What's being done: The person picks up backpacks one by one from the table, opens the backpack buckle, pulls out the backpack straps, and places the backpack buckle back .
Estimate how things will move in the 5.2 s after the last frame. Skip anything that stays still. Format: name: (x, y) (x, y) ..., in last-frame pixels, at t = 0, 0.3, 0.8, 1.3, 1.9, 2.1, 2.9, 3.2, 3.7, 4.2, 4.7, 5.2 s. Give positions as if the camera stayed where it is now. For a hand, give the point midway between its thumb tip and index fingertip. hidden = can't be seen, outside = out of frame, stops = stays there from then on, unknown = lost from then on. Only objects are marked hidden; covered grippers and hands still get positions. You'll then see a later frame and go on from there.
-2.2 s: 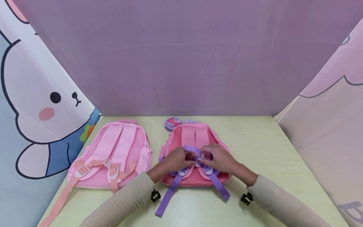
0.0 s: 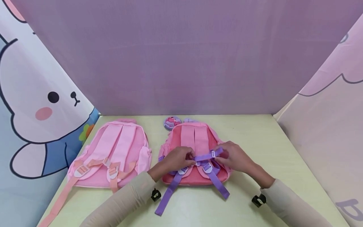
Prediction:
coral pink backpack with purple straps: (195, 152) (194, 152) (195, 152) (195, 152) (195, 152) (195, 152) (195, 152) (195, 152) (195, 153) (196, 153) (205, 153) (219, 154)
left hand: (195, 161) (194, 162) (194, 162) (195, 162) (195, 162) (195, 162) (184, 148) (173, 141) (170, 145) (172, 146) (180, 146) (193, 147)
right hand: (213, 157) (216, 157) (219, 157) (221, 158) (224, 159) (224, 159) (226, 151) (226, 146) (221, 148) (223, 147) (231, 148) (245, 149)

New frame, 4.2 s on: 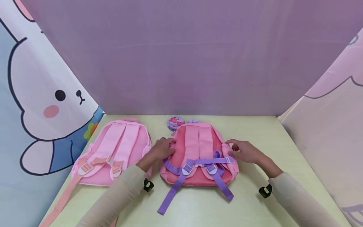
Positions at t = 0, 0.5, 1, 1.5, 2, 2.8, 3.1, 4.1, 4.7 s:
coral pink backpack with purple straps: (199, 153) (207, 154) (222, 155) (233, 156) (245, 158) (261, 159) stops
left hand: (175, 146) (183, 146) (196, 148) (208, 150) (218, 154) (233, 159) (230, 159) (188, 143) (146, 134)
right hand: (226, 149) (234, 150) (249, 150) (260, 152) (272, 154) (289, 155) (289, 154) (227, 136) (191, 142)

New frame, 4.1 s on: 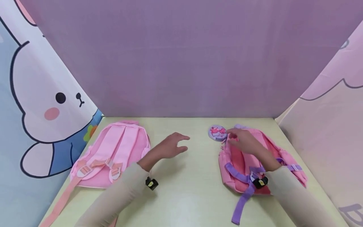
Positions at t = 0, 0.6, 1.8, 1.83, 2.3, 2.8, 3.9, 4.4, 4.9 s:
light pink backpack with peach straps: (115, 154) (115, 154) (116, 156) (116, 156) (116, 156) (118, 156) (139, 155) (152, 154) (163, 155)
left hand: (187, 144) (145, 136) (89, 150) (89, 150) (90, 151) (92, 151) (112, 152) (125, 152) (137, 153)
right hand: (226, 138) (190, 143) (147, 163) (147, 163) (145, 162) (148, 161) (168, 159) (181, 158) (193, 159)

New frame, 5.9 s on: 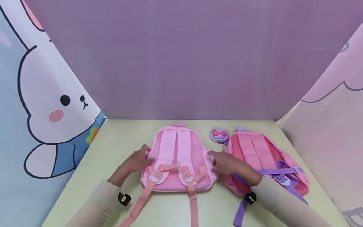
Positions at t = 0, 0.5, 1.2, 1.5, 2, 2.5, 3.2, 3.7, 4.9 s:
left hand: (151, 156) (158, 152) (177, 166) (178, 165) (176, 164) (174, 165) stops
right hand: (208, 162) (200, 158) (179, 166) (177, 168) (178, 167) (179, 168) stops

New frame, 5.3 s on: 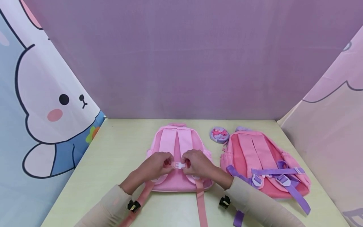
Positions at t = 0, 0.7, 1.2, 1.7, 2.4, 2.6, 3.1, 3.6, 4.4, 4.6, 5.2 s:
right hand: (182, 168) (180, 167) (176, 165) stops

